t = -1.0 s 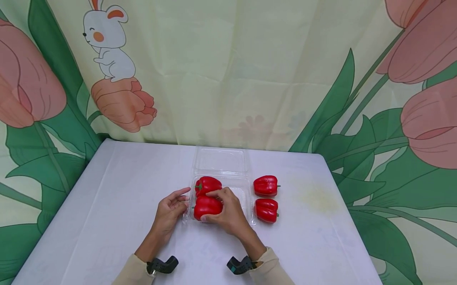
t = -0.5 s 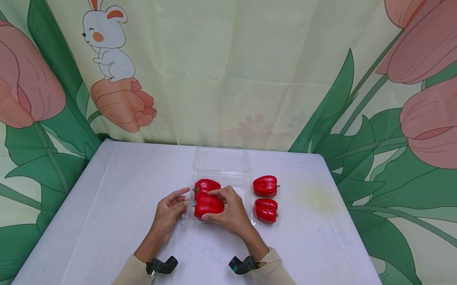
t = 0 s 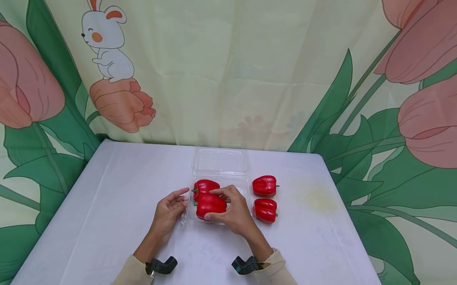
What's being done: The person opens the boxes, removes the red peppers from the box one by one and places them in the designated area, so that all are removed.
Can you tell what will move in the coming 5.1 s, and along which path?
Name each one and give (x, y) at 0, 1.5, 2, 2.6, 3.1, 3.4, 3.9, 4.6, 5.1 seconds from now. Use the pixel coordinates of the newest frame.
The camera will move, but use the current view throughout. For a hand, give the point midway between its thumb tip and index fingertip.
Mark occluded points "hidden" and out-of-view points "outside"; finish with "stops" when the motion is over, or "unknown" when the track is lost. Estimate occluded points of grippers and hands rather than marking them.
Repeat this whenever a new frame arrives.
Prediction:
red bell pepper: (211, 206) (237, 188) (247, 183) (261, 179) (273, 178) (279, 178) (291, 179) (300, 181) (300, 182)
right hand: (209, 203) (237, 186) (248, 182) (263, 176) (276, 176) (281, 176) (294, 176) (304, 178) (304, 179)

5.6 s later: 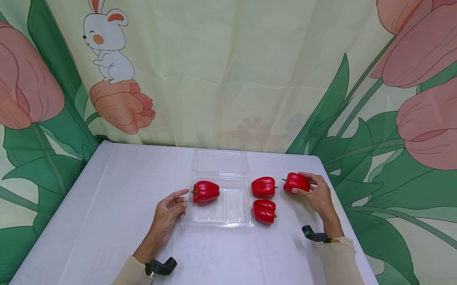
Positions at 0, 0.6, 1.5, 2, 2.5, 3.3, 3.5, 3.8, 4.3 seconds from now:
right hand: (301, 182) (300, 183) (304, 179) (299, 173) (291, 170) (267, 174) (260, 175) (252, 177) (236, 183)

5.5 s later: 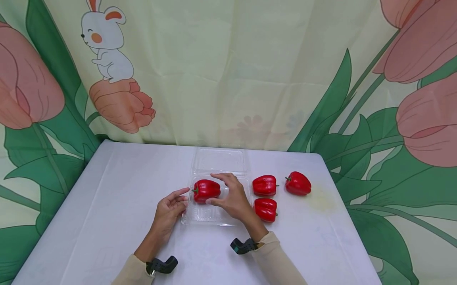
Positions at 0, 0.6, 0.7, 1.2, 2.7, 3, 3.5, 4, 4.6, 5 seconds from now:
red bell pepper: (207, 191) (207, 190) (207, 190) (207, 191) (224, 189) (231, 190) (244, 190) (256, 189) (271, 188) (279, 189)
right hand: (210, 188) (205, 190) (205, 190) (205, 190) (224, 189) (231, 191) (245, 190) (259, 189) (274, 188) (284, 188)

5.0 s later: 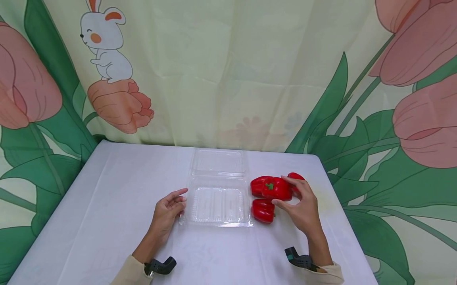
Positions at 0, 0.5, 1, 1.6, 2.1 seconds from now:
red bell pepper: (278, 190) (287, 193) (296, 197) (300, 205) (302, 208)
right hand: (282, 189) (292, 192) (301, 196) (304, 202) (305, 206)

